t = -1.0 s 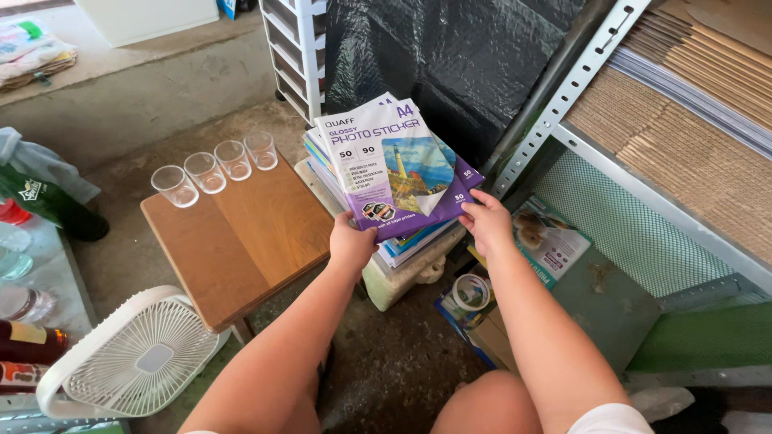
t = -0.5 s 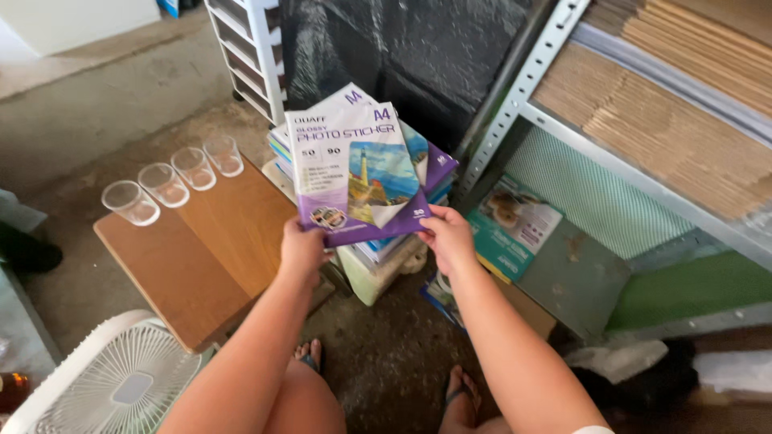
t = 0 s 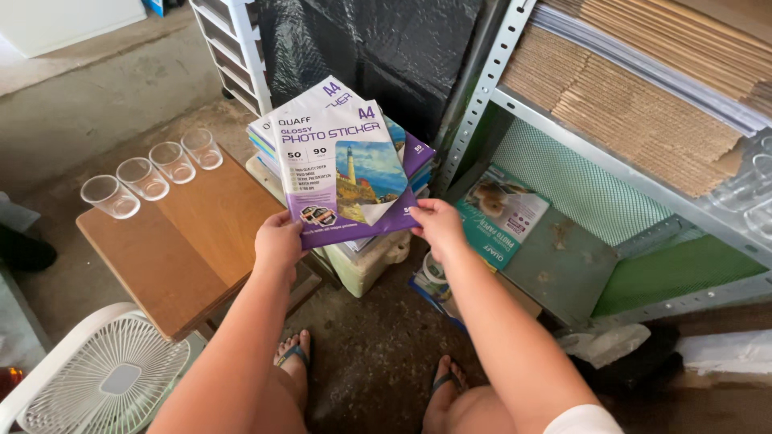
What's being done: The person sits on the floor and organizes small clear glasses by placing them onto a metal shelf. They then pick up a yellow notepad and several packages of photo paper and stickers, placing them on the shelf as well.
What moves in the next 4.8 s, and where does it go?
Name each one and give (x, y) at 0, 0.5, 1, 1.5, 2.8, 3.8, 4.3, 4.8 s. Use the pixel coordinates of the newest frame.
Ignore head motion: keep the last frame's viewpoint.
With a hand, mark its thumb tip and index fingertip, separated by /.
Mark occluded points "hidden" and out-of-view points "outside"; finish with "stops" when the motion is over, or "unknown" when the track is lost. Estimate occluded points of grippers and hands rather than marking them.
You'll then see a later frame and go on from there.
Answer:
purple and white A4 photo sticker pack: (344, 172) (366, 192) (410, 230) (496, 270) (513, 212) (510, 210) (502, 206) (502, 206)
left hand: (301, 221)/(294, 213) (335, 250)/(318, 234) (375, 294)/(358, 268) (449, 314)/(441, 284) (479, 219)/(461, 215) (488, 223)/(465, 219) (481, 239)/(474, 236) (420, 212)/(418, 204)
right hand: (410, 207)/(418, 202) (436, 226)/(437, 211) (484, 279)/(482, 258) (551, 345)/(552, 323) (524, 263)/(532, 259) (507, 273)/(513, 262) (508, 257)/(509, 248) (461, 196)/(461, 187)

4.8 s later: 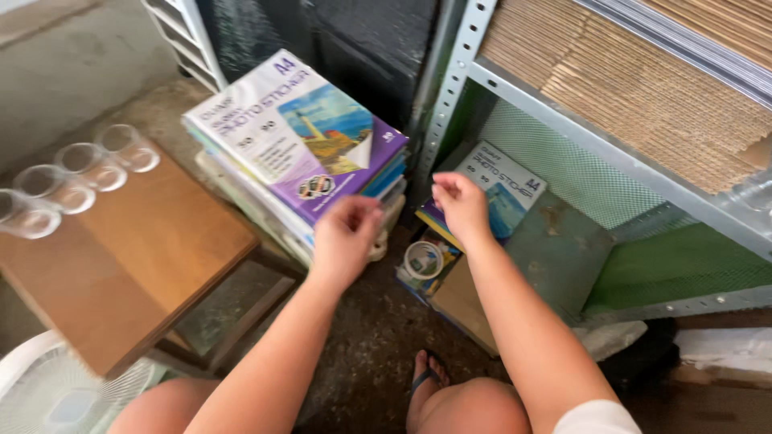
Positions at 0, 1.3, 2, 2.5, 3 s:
purple and white A4 photo sticker pack: (296, 136) (294, 140) (311, 187) (319, 218) (423, 286)
left hand: (379, 216)/(377, 206) (273, 217)/(255, 208) (257, 265)/(239, 240) (269, 298)/(248, 264) (353, 350)/(346, 297)
right hand: (434, 187)/(435, 177) (377, 155)/(388, 159) (383, 228)/(390, 213) (393, 269)/(391, 242) (507, 358)/(493, 328)

